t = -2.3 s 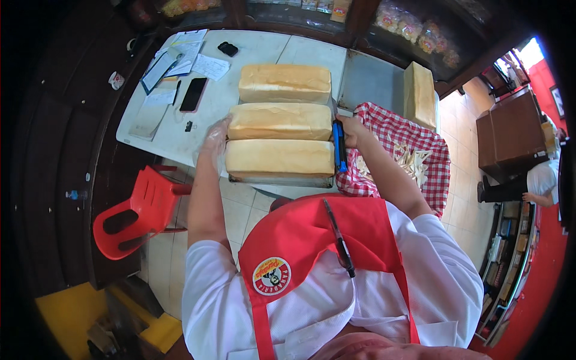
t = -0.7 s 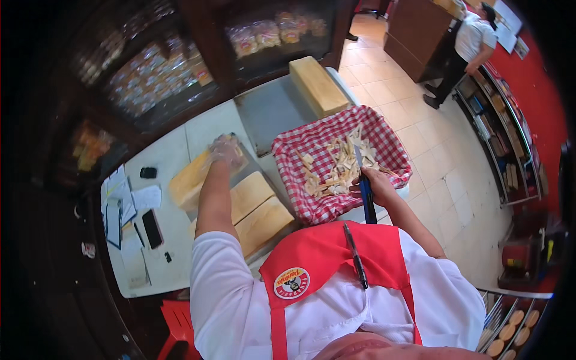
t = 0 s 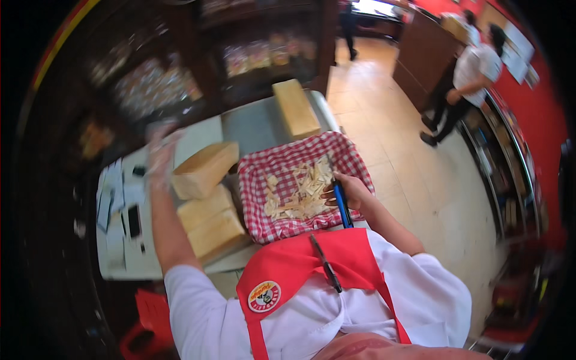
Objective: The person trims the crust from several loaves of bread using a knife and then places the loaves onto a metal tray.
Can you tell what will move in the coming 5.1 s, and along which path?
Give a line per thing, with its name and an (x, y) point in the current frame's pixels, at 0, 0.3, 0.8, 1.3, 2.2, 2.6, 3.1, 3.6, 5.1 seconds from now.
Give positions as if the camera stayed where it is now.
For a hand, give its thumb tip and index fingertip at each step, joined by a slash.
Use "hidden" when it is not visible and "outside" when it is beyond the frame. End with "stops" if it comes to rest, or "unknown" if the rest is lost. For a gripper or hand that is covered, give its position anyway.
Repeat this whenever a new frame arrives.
blue-handled knife: (340, 198) (342, 193) (343, 200) (350, 206) (344, 167) (344, 163) (321, 193) (320, 191) (353, 185)
long bread loaf: (205, 169) (207, 183) (217, 175) (218, 175) (289, 162) (308, 163) (290, 155) (294, 148) (313, 161)
left hand: (175, 139)/(164, 129) (207, 168)/(188, 164) (233, 161)/(224, 160) (229, 142)/(214, 112) (306, 175)/(252, 154) (320, 173)/(272, 157) (304, 160)/(251, 149) (307, 155)/(257, 140) (324, 168)/(281, 146)
right hand: (334, 173)/(325, 186) (336, 172)/(330, 187) (338, 181)/(330, 192) (349, 185)/(340, 193) (335, 156)/(335, 160) (334, 141)/(331, 151) (312, 171)/(309, 179) (312, 170)/(308, 174) (337, 167)/(336, 172)

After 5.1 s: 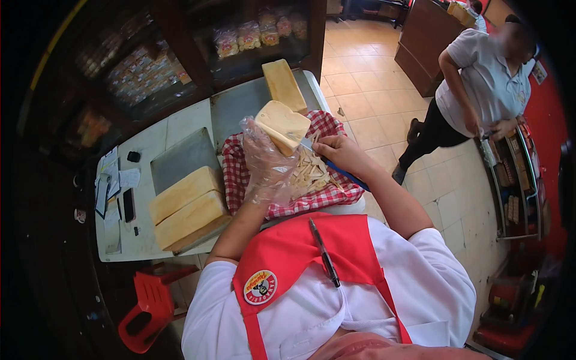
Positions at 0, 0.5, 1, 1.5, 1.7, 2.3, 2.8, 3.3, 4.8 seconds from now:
blue-handled knife: (331, 164) (322, 167) (322, 161) (305, 116) (303, 119) (313, 125) (315, 131) (319, 134) (309, 169)
long bread loaf: (282, 132) (281, 129) (279, 131) (271, 130) (264, 130) (272, 146) (272, 130) (279, 123) (242, 165)
left hand: (300, 145)/(253, 119) (299, 141)/(252, 120) (283, 137)/(256, 101) (299, 149)/(245, 129) (275, 136)/(223, 113) (261, 161)/(245, 112) (295, 143)/(237, 125) (302, 135)/(242, 117) (198, 154)/(205, 140)
right hand: (314, 144)/(314, 149) (303, 145)/(302, 154) (307, 141)/(305, 150) (299, 89)/(293, 97) (296, 90)/(286, 101) (303, 123)/(309, 124) (308, 128)/(311, 130) (309, 126)/(314, 133) (298, 146)/(297, 153)

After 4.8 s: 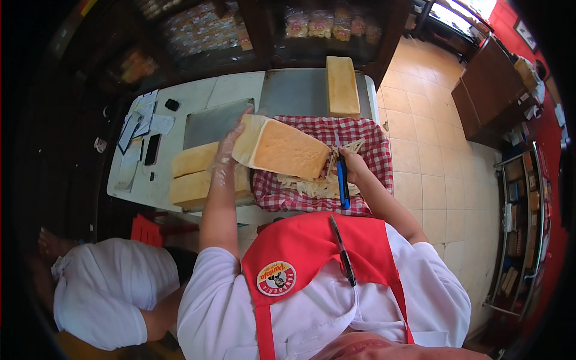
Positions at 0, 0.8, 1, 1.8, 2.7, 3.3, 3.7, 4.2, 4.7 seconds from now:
blue-handled knife: (342, 173) (365, 134) (364, 148) (348, 176) (340, 143) (363, 137) (366, 155) (353, 150) (336, 142)
long bread loaf: (280, 148) (294, 132) (285, 120) (303, 115) (309, 124) (323, 124) (332, 123) (311, 129) (304, 123)
left hand: (241, 123)/(252, 111) (257, 127)/(291, 117) (254, 119)/(291, 109) (304, 134)/(253, 83) (322, 140)/(269, 107) (341, 143)/(289, 107) (344, 144)/(299, 104) (291, 130)/(301, 119) (318, 139)/(289, 116)
right hand: (339, 147)/(336, 154) (380, 109)/(371, 111) (375, 120)/(366, 124) (353, 147)/(347, 153) (343, 119)/(335, 128) (359, 126)/(358, 131) (359, 136)/(359, 146) (354, 128)/(347, 134) (338, 115)/(331, 125)

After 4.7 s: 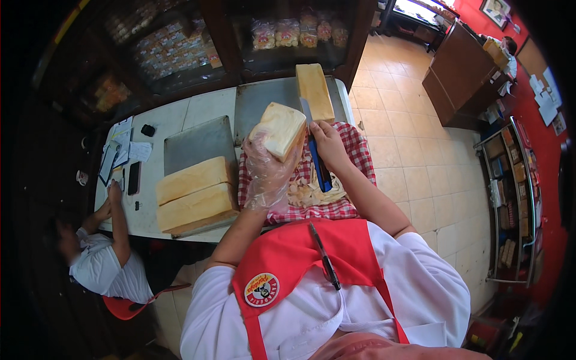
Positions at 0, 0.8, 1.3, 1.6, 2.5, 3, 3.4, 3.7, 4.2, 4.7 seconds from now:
blue-handled knife: (314, 148) (304, 187) (334, 143) (329, 143) (334, 143) (335, 167) (339, 144) (335, 159) (334, 178) (310, 134)
long bread loaf: (280, 135) (284, 125) (295, 129) (293, 129) (298, 128) (295, 125) (291, 141) (286, 139) (278, 129) (289, 147)
left hand: (296, 148)/(264, 129) (290, 130)/(251, 105) (294, 144)/(267, 114) (310, 146)/(257, 118) (311, 146)/(264, 113) (306, 141)/(259, 109) (286, 156)/(260, 105) (290, 154)/(259, 107) (283, 130)/(252, 103) (266, 118)/(270, 110)
right hand: (312, 122)/(307, 132) (296, 168)/(292, 172) (329, 122)/(323, 128) (324, 117)/(318, 125) (328, 134)/(328, 136) (321, 149)/(320, 154) (326, 135)/(327, 137) (323, 147)/(324, 151) (323, 163)/(320, 168) (304, 131)/(305, 130)

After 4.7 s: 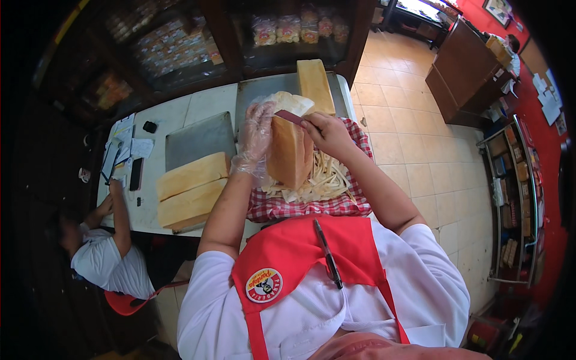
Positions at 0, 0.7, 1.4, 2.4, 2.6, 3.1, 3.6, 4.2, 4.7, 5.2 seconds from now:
blue-handled knife: (311, 128) (338, 180) (326, 174) (326, 174) (326, 174) (326, 174) (326, 174) (326, 174) (328, 180) (339, 170)
long bread loaf: (290, 141) (271, 141) (222, 159) (184, 151) (188, 152) stops
long bread loaf: (315, 86) (315, 86) (315, 86) (315, 86) (315, 86) (315, 86) (313, 86) (301, 118) (281, 140) (274, 138)
left hand: (267, 113)/(271, 106) (263, 130)/(243, 104) (167, 158)/(178, 141) (158, 158)/(164, 157) (164, 160)/(170, 161) (172, 164)/(160, 157) (256, 190)/(246, 164) (296, 152)/(248, 112) (270, 131)/(245, 100) (274, 146)/(253, 117)
right hand: (305, 126)/(306, 124) (320, 189)/(317, 181) (291, 145)/(276, 156) (226, 135)/(232, 129) (229, 144)/(234, 136) (240, 135)/(250, 123) (308, 114)/(326, 96) (261, 79)/(277, 48) (337, 172)/(332, 163) (346, 170)/(339, 160)

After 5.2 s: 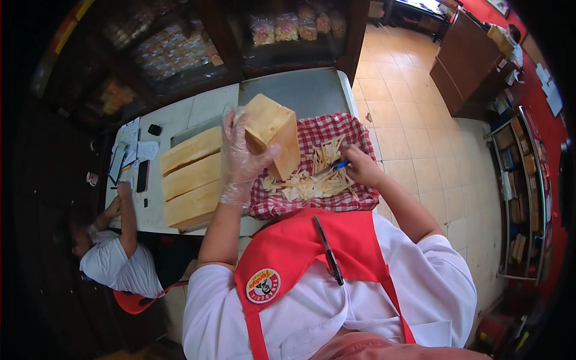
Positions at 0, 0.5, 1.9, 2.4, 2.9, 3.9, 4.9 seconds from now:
blue-handled knife: (340, 166) (314, 144) (306, 153) (300, 168) (342, 152) (345, 155) (321, 145)
long bread loaf: (272, 135) (274, 133) (275, 128) (277, 123) (299, 129) (299, 141) (291, 121)
left hand: (272, 143)/(250, 115) (288, 144)/(233, 121) (294, 138)/(239, 118) (297, 135)/(239, 112) (317, 142)/(270, 115) (306, 141)/(261, 104) (306, 127)/(252, 115)
right hand: (348, 166)/(340, 156) (314, 126)/(306, 129) (304, 129)/(300, 141) (294, 149)/(291, 158) (332, 134)/(330, 142) (332, 131)/(330, 140) (314, 121)/(310, 132)

